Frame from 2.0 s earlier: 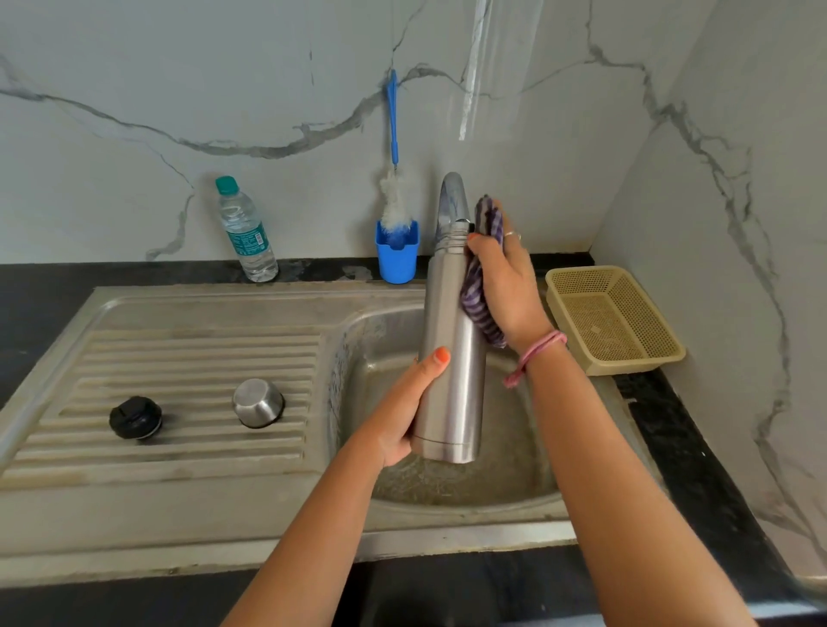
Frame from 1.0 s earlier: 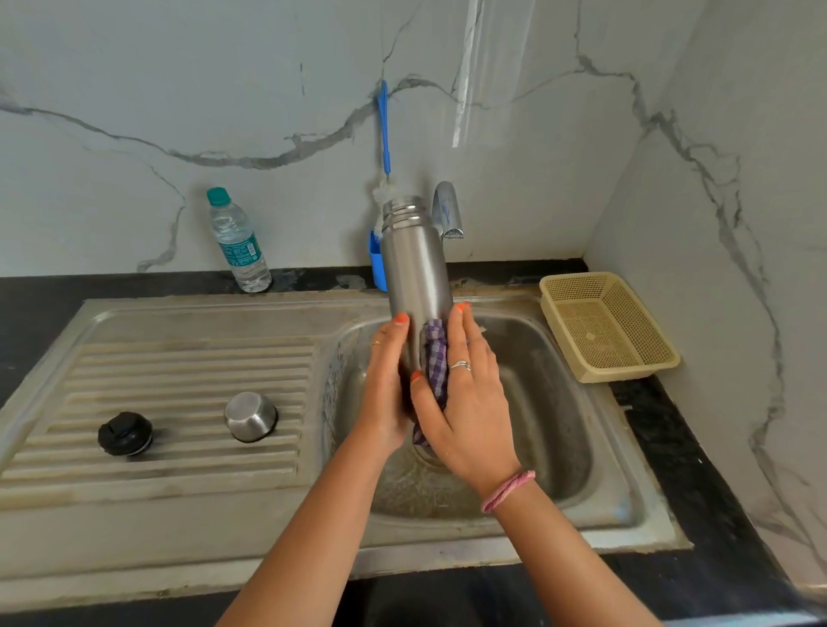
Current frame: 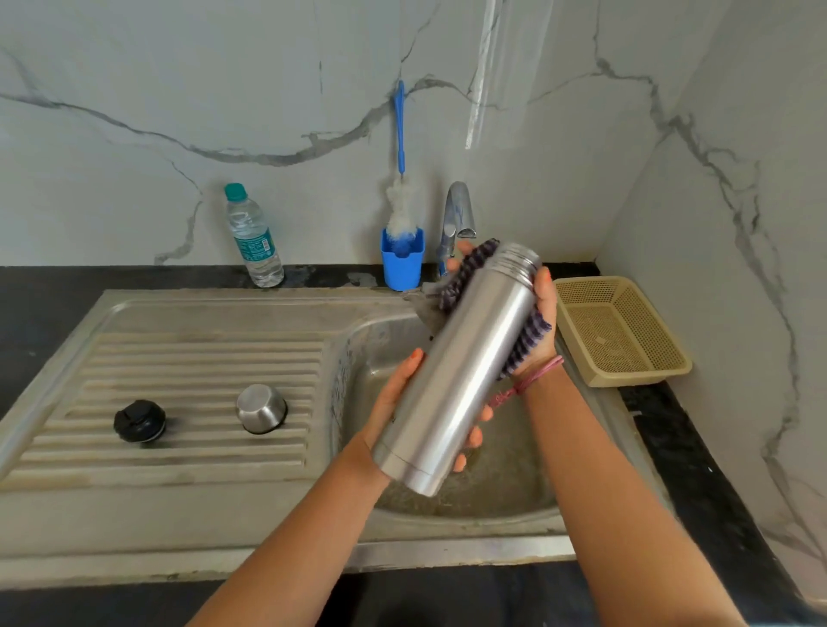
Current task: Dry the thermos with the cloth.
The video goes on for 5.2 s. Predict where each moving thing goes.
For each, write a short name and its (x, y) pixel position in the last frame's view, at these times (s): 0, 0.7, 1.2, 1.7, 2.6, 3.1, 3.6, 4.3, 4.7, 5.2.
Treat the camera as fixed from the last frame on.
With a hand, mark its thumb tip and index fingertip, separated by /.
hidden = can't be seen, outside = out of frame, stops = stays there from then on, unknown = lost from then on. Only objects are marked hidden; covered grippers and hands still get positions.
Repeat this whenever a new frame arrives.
steel thermos flask: (457, 370) (463, 352) (466, 339) (469, 332) (456, 320) (431, 296) (415, 335) (411, 326) (420, 329) (466, 316)
purple checkered cloth: (523, 334) (521, 318) (536, 306) (524, 300) (459, 342) (439, 340) (467, 385) (478, 411) (470, 440) (489, 354)
left hand: (441, 360)/(506, 393) (479, 382)/(444, 354) (451, 368)/(439, 355) (482, 391)/(455, 344) (404, 337)/(437, 323) (356, 337)/(444, 336) (431, 339)/(475, 360) (449, 343)/(444, 349) (455, 364)/(438, 349) (464, 351)/(470, 347)
right hand: (512, 254)/(452, 250) (481, 279)/(477, 272) (506, 256)/(504, 236) (511, 255)/(504, 258) (468, 319)/(446, 291) (410, 393)/(383, 365) (483, 375)/(472, 336) (487, 359)/(463, 346) (474, 374)/(437, 374) (486, 356)/(498, 310)

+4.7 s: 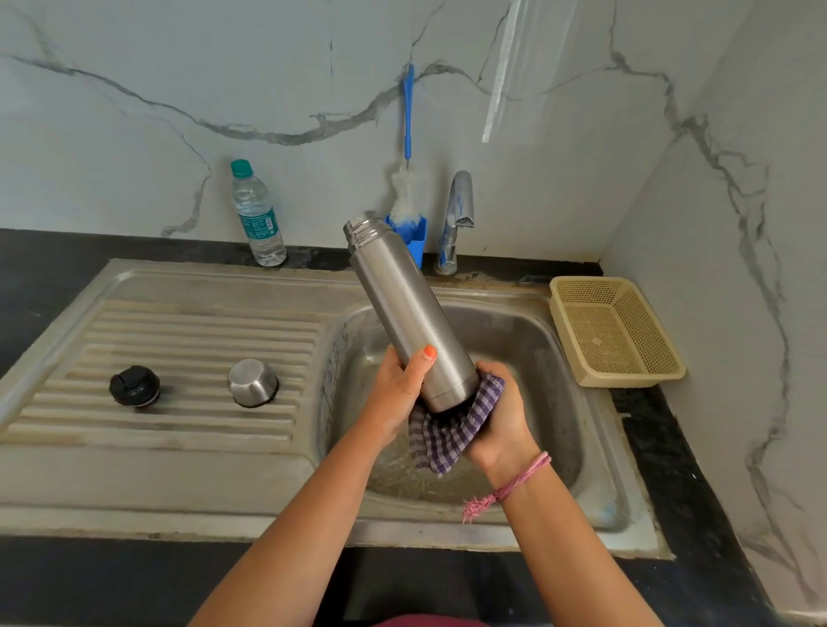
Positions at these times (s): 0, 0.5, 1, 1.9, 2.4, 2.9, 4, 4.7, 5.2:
steel thermos flask: (411, 314) (457, 304) (459, 296) (470, 373) (474, 361) (478, 349) (479, 324) (468, 308) (452, 293)
purple checkered cloth: (452, 427) (476, 343) (455, 340) (475, 321) (496, 335) (514, 348) (520, 354) (494, 295) (470, 321)
left hand: (441, 350)/(429, 336) (450, 337)/(461, 335) (451, 322)/(465, 321) (492, 385)/(463, 347) unknown
right hand: (461, 362)/(425, 360) (472, 344)/(489, 300) (452, 337)/(464, 283) (459, 280)/(460, 237) unknown

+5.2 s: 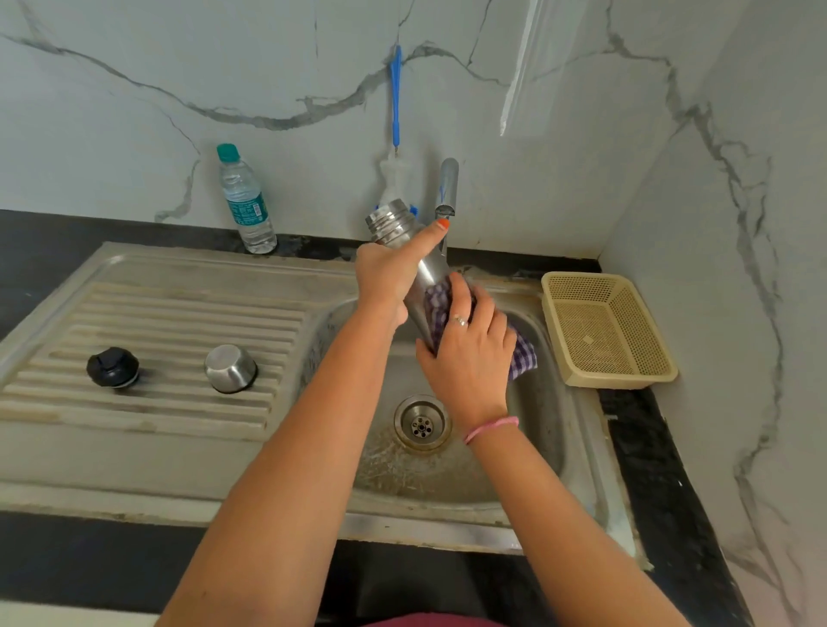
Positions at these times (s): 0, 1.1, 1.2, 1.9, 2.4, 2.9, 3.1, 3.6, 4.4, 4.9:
steel thermos flask: (425, 282) (427, 297) (430, 298) (437, 311) (336, 299) (192, 265) (147, 249) (130, 248) (148, 265) (146, 266)
purple checkered cloth: (446, 313) (478, 351) (494, 348) (466, 419) (457, 381) (363, 352) (335, 337) (310, 321) (304, 323) (298, 324)
left hand: (447, 228)/(428, 240) (431, 227)/(413, 245) (432, 227)/(414, 245) (453, 275)/(420, 250) (356, 260)/(321, 238) (214, 229)/(177, 202) (167, 213)/(132, 189) (141, 209)/(116, 194) (166, 238)/(123, 206) (159, 244)/(95, 205)
right hand: (426, 343)/(460, 279) (450, 382)/(490, 316) (450, 380)/(513, 316) (444, 399)/(467, 373) (460, 371)/(449, 359) (373, 342)/(368, 328) (347, 326)/(345, 312) (317, 312)/(327, 301) (307, 314)/(321, 305) (306, 313)/(312, 301)

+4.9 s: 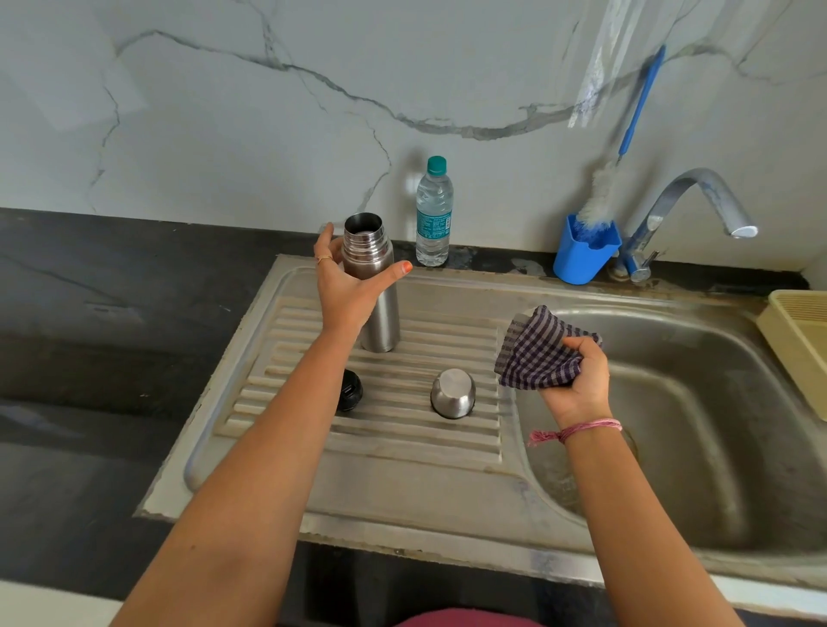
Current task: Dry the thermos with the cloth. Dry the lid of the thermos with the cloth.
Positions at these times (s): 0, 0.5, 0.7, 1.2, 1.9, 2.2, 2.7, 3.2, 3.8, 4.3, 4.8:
purple checkered cloth: (539, 350) (558, 364) (573, 373) (620, 394) (750, 405) (770, 400) (798, 373) (786, 375) (785, 400) (754, 367) (759, 358)
steel cup lid: (452, 393) (452, 393) (452, 393) (466, 389) (648, 397) (700, 391) (744, 375) (735, 374) (710, 355) (720, 375) (715, 353)
left hand: (405, 267)/(331, 226) (468, 343)/(399, 285) (483, 396)/(454, 336) (490, 414)/(464, 361) (657, 432)/(640, 344) (715, 423)/(696, 358) (748, 364)/(724, 349) (734, 354)/(718, 346) (696, 343)/(679, 343) (749, 356)/(702, 341) (717, 354)/(710, 346)
right hand: (557, 341)/(549, 326) (577, 355)/(568, 339) (593, 364)/(582, 348) (650, 386)/(632, 369) (785, 390)/(748, 374) (799, 382)/(760, 372) (786, 372)/(776, 330) (787, 381)/(769, 331) (816, 381)/(778, 367) (752, 383)/(754, 323) (758, 377)/(764, 322)

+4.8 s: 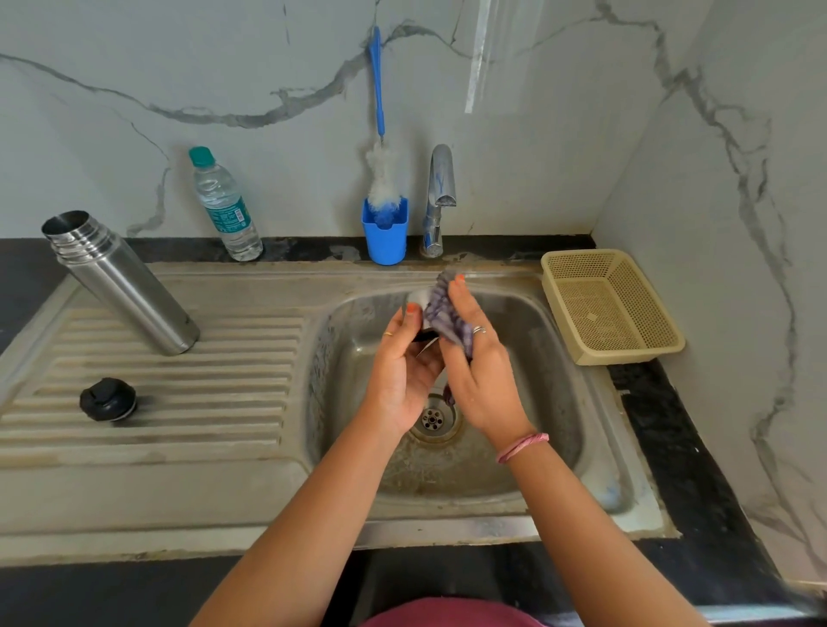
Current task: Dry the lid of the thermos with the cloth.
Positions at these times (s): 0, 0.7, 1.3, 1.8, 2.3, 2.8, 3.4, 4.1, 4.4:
purple checkered cloth: (447, 317) (474, 327) (461, 304) (481, 337) (474, 303) (477, 317) (476, 295) (477, 289) (489, 291)
steel cup lid: (421, 317) (436, 321) (441, 313) (450, 312) (445, 309) (440, 304) (446, 299) (451, 300) (455, 298)
left hand: (423, 317)/(437, 310) (417, 314)/(460, 320) (424, 314)/(419, 289) (434, 326)/(449, 316) (446, 321)/(428, 277) (424, 316)/(424, 302) (435, 314)/(421, 273) (449, 321)/(431, 285) (430, 305)/(425, 291)
right hand: (443, 334)/(453, 282) (459, 336)/(477, 284) (463, 322)/(474, 268) (447, 336)/(456, 329) (463, 322)/(479, 272) (454, 325)/(470, 296) (468, 319)/(483, 265) (471, 319)/(489, 259) (478, 318)/(489, 270)

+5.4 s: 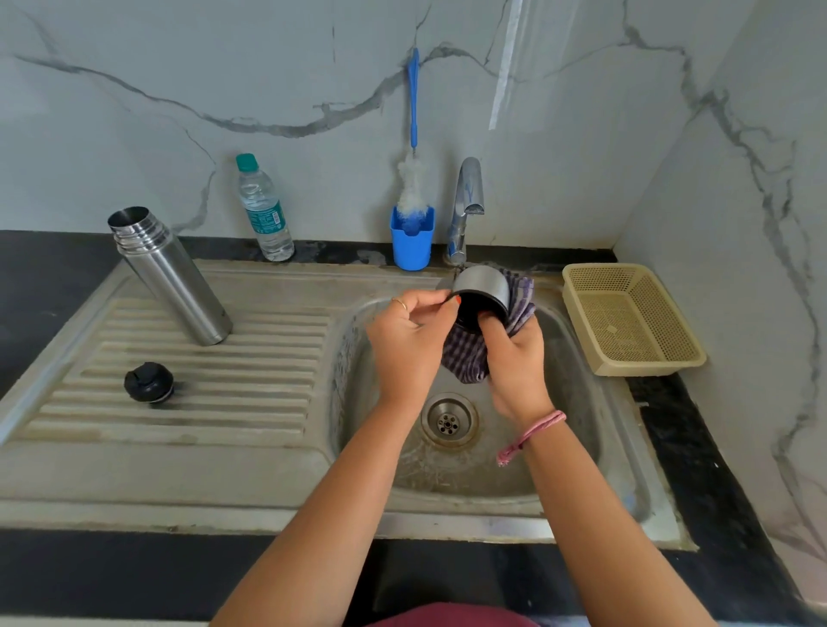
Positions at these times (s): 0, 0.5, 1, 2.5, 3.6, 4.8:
purple checkered cloth: (498, 330) (471, 362) (450, 364) (349, 337) (342, 343) (481, 368)
steel cup lid: (479, 296) (414, 296) (316, 347) (231, 349) stops
black thermos stopper: (149, 383) (149, 383) (149, 383) (149, 383) (150, 386) (407, 352)
left hand: (451, 301)/(448, 293) (418, 316)/(411, 312) (320, 357)/(314, 349) (221, 359)/(230, 351) (168, 403)/(145, 370) (418, 371)/(407, 340)
right hand: (482, 315)/(482, 291) (469, 361)/(468, 337) (452, 358)/(453, 345) (354, 335)/(359, 321) (352, 341)/(353, 324) (490, 354)/(481, 345)

